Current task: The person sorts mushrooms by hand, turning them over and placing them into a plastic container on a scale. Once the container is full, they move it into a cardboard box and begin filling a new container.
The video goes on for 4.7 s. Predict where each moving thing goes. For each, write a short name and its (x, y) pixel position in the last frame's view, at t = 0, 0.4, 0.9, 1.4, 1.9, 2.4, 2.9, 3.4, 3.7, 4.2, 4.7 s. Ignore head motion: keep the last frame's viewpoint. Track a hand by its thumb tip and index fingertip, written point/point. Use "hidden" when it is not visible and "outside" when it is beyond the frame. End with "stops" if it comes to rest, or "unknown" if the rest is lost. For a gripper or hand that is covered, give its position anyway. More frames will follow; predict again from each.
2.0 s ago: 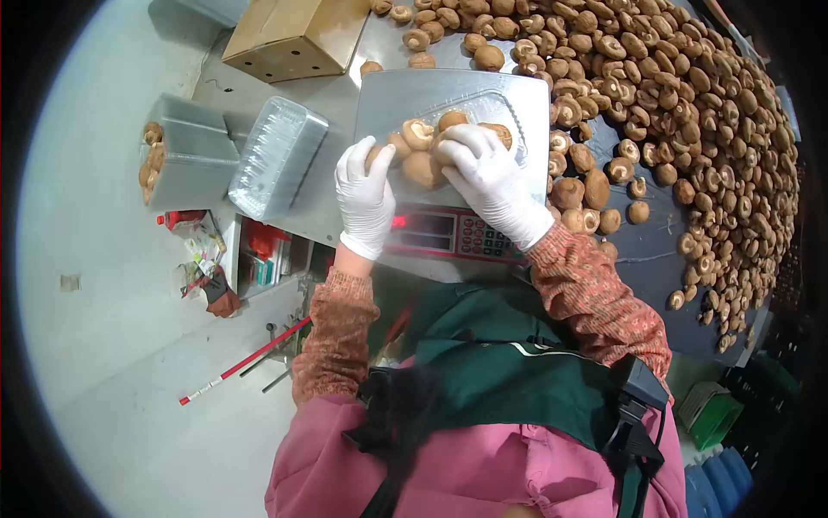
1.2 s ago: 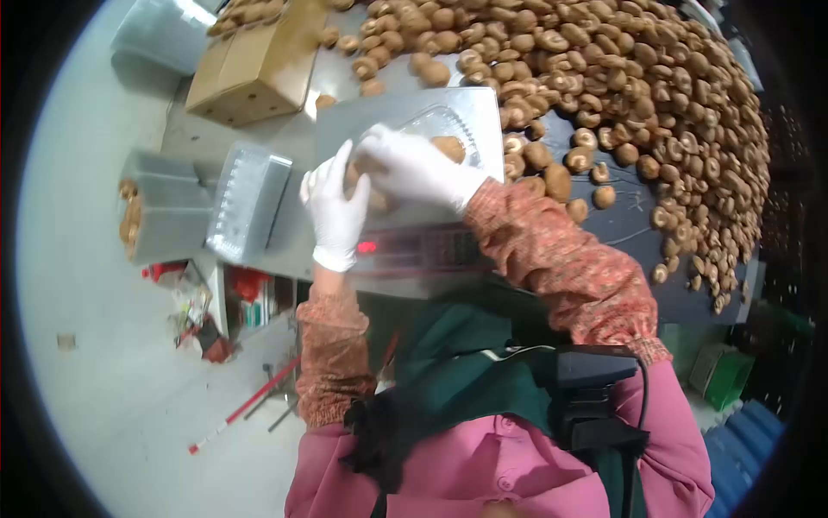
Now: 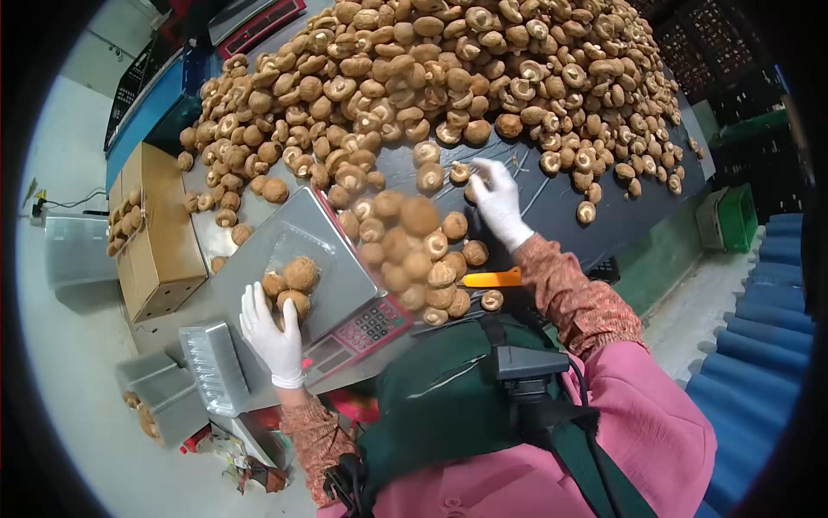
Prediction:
brown shiitake mushroom: (477, 132) (482, 134) (516, 148) (487, 173) (463, 198) (441, 272) (535, 269) hidden hidden hidden hidden
brown shiitake mushroom: (474, 192) (477, 191) (477, 191) (477, 191) (477, 191) (477, 191) (477, 191) (477, 191) (476, 191) (484, 191) (428, 244)
left hand: (285, 303)/(255, 285) (284, 307)/(261, 287) (284, 305)/(262, 285) (282, 302)/(253, 283) (342, 282)/(327, 253) (432, 276)/(426, 266) (443, 290)/(437, 268) (439, 294)/(437, 279) (448, 295)/(446, 281) (451, 286)/(448, 275) (435, 254)/(423, 237)
right hand: (474, 176)/(475, 162) (472, 145)/(492, 124) (523, 174)/(498, 128) (486, 205)/(475, 141) (470, 224)/(451, 165) (453, 289)/(425, 242) (537, 284)/(528, 247) (596, 249)/(605, 238) (470, 203)/(483, 175) (483, 209)/(492, 173) (435, 254)/(426, 216)

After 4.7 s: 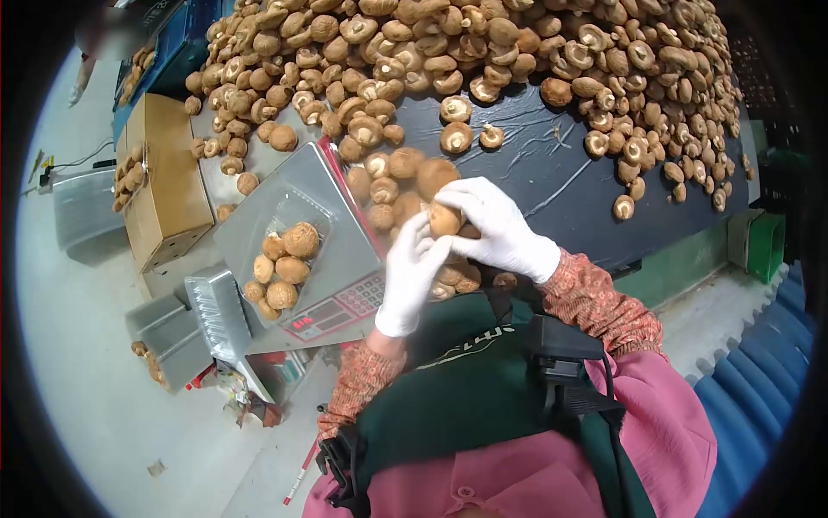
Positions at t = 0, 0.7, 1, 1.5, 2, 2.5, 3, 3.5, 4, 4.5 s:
brown shiitake mushroom: (442, 219) (448, 212) (455, 209) (466, 202) (477, 197) stops
brown shiitake mushroom: (455, 137) (485, 139) (472, 162) (479, 203) (477, 246) hidden hidden hidden hidden hidden
brown shiitake mushroom: (624, 207) (624, 207) (624, 207) (624, 207) (623, 208) (604, 213) (539, 251) (526, 245) (498, 245) (498, 250)
brown shiitake mushroom: (637, 188) (637, 188) (637, 188) (637, 188) (637, 188) (637, 188) (638, 193) (629, 202) (578, 280) (567, 285)
left hand: (446, 240)/(437, 214) (446, 219)/(437, 190) (448, 213)/(433, 176) (483, 230)/(459, 177) (497, 246)/(500, 207) (539, 262)/(541, 217) (552, 270)/(558, 229) (538, 271)/(543, 227) (509, 266)/(512, 228) (518, 274)/(516, 237)
right hand: (447, 237)/(441, 196) (499, 138)/(477, 129) (485, 162)/(462, 154) (496, 203)/(488, 204) (626, 222)/(641, 206) (635, 207)/(601, 209) (627, 199)/(646, 179) (630, 220)/(618, 171) (641, 262)/(641, 251) (558, 287)/(575, 282)

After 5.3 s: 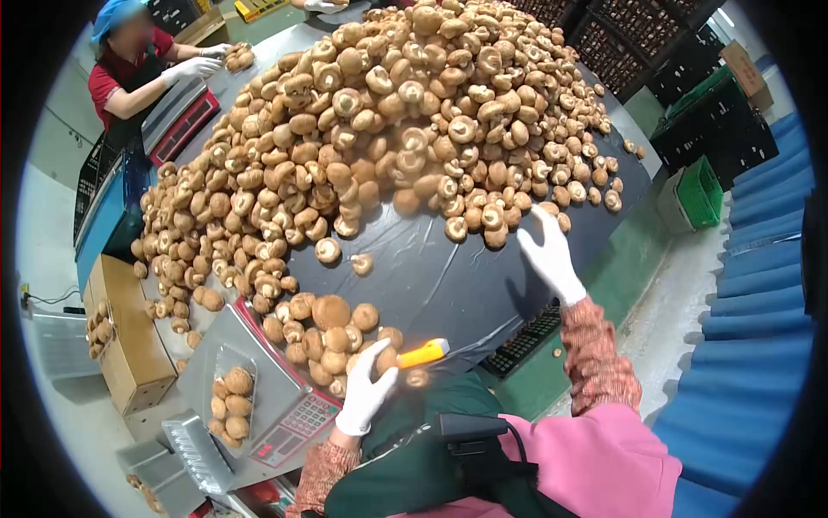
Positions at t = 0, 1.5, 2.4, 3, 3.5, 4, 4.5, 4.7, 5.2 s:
brown shiitake mushroom: (386, 359) (394, 346) (393, 346) (396, 360) (369, 405) (326, 429) (257, 434) (240, 435) (230, 360)
brown shiitake mushroom: hidden (480, 284) (524, 303) (551, 315) (406, 367) (366, 382) (282, 363) (261, 375) (319, 339)
left hand: (395, 372)/(387, 343) (398, 361)/(392, 334) (396, 357)/(388, 333) (401, 370)/(395, 342) (380, 419)/(369, 379) (335, 440)/(329, 402) (272, 441)/(249, 419) (254, 441)/(229, 421) (235, 369)/(220, 351)
right hand: (520, 234)/(535, 208) (575, 229)/(594, 223) (490, 344)/(468, 352) (573, 304)/(542, 304) (396, 405)/(387, 357) (358, 411)/(337, 377) (263, 395)/(256, 365) (235, 403)/(231, 378) (301, 374)/(296, 340)

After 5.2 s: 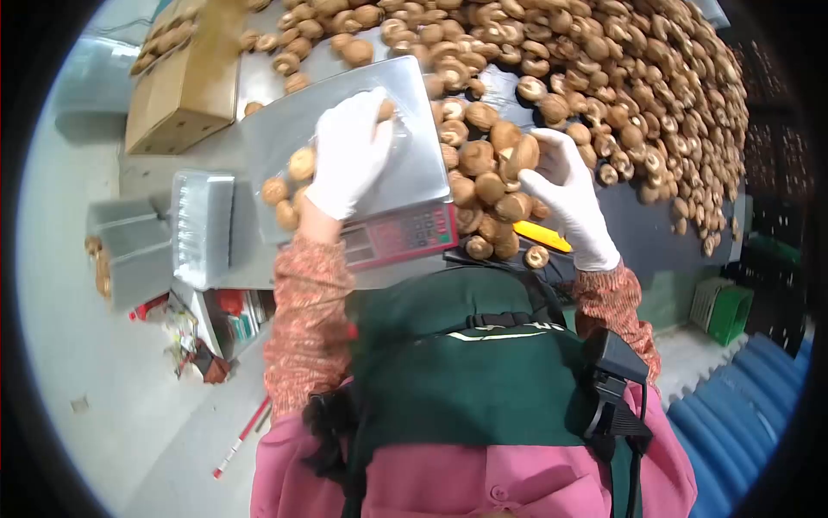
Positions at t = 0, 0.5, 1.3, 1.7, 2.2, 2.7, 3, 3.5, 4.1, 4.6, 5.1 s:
brown shiitake mushroom: (523, 155) (544, 168) (535, 168) stops
brown shiitake mushroom: (582, 171) (582, 171) (601, 150) (593, 141) (501, 137) (341, 112) stops
left hand: (382, 125)/(378, 93) (385, 125)/(384, 98) (374, 124)/(371, 94) (365, 125)/(362, 97) (501, 148)/(481, 106) (320, 123)/(315, 107) (311, 112)/(300, 88) (332, 114)/(305, 85) (217, 260)/(217, 247) (230, 232)/(230, 219) (232, 241)/(230, 226)
right hand: (519, 174)/(523, 137) (550, 190)/(560, 161) (609, 154)/(607, 147) (624, 140)/(587, 125) (511, 168)/(522, 111) (559, 147)/(559, 119) (635, 136)/(633, 120) (589, 150)/(593, 135) (606, 167)/(608, 158) (596, 213)/(608, 196) (588, 193)/(601, 177)

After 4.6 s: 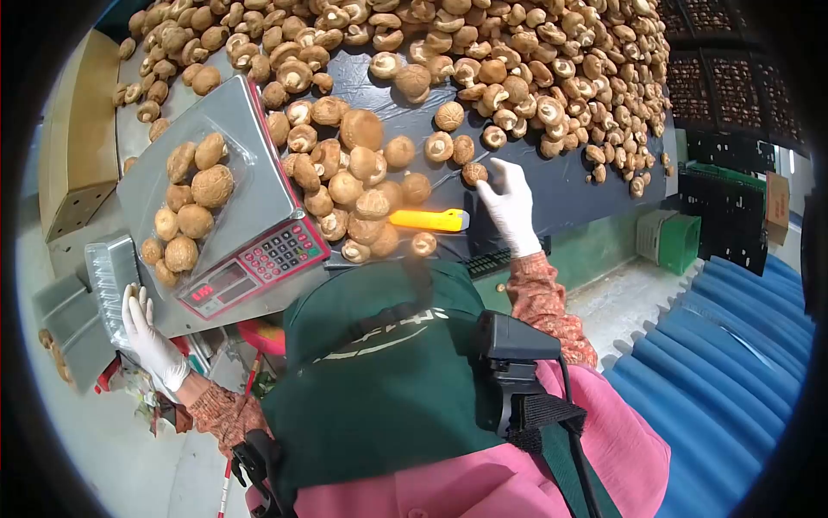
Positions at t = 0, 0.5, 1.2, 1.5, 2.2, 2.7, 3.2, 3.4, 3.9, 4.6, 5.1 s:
shiitake mushroom with cracked cap: (439, 148) (439, 148) (459, 149) (401, 172) (368, 189) (343, 212) (344, 214) (331, 217) (146, 250) (143, 235) (237, 185)
left hand: (130, 300)/(129, 285) (132, 308)/(129, 293) (151, 291)/(140, 268) (171, 278)/(153, 252) (368, 248)/(326, 183) (345, 245)/(306, 192) (354, 248)/(320, 191) (343, 247)/(307, 195) (164, 251)/(123, 252) (152, 251)/(120, 241) (237, 213)/(218, 181)
right hand: (481, 183)/(494, 161) (467, 164)/(483, 142) (453, 139)/(449, 129) (405, 190)/(407, 153) (383, 188)/(334, 190) (358, 215)/(331, 218) (371, 216)/(358, 192) (359, 228)/(346, 201) (358, 208)/(344, 197) (344, 211)/(332, 203) (410, 181)/(397, 169)

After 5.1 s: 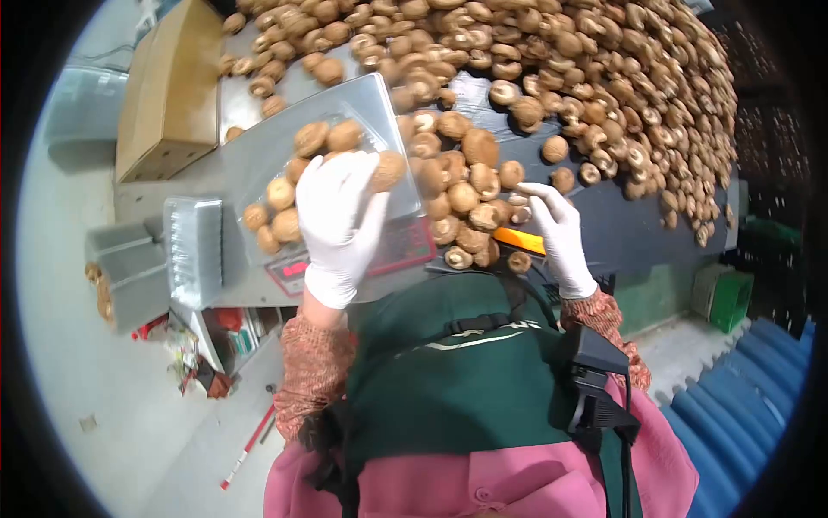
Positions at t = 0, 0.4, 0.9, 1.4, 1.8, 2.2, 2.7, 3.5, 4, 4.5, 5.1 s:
shiitake mushroom with cracked cap: (386, 170) (451, 137) (464, 133) hidden hidden hidden hidden hidden hidden hidden hidden
large brown shiitake mushroom: hidden hidden hidden hidden hidden hidden hidden (369, 161) (333, 194) hidden hidden
left hand: (378, 196)/(374, 160) (448, 158)/(448, 141) (462, 163)/(469, 138) (492, 175)/(498, 147) (505, 179)/(513, 146) (502, 158)/(506, 138) (506, 159)/(507, 133) (383, 186)/(346, 139) (351, 215)/(305, 176) (459, 221)/(461, 168) (472, 225)/(477, 179)
right hand: (530, 200)/(518, 188) (599, 197)/(597, 187) (548, 156)/(566, 137) (524, 119)/(531, 91) (595, 130)/(612, 111) (550, 173)/(552, 152) (532, 106)/(551, 96) (535, 148)/(541, 113) (473, 177)/(461, 132) (627, 274)/(638, 251) (590, 105)/(602, 98)

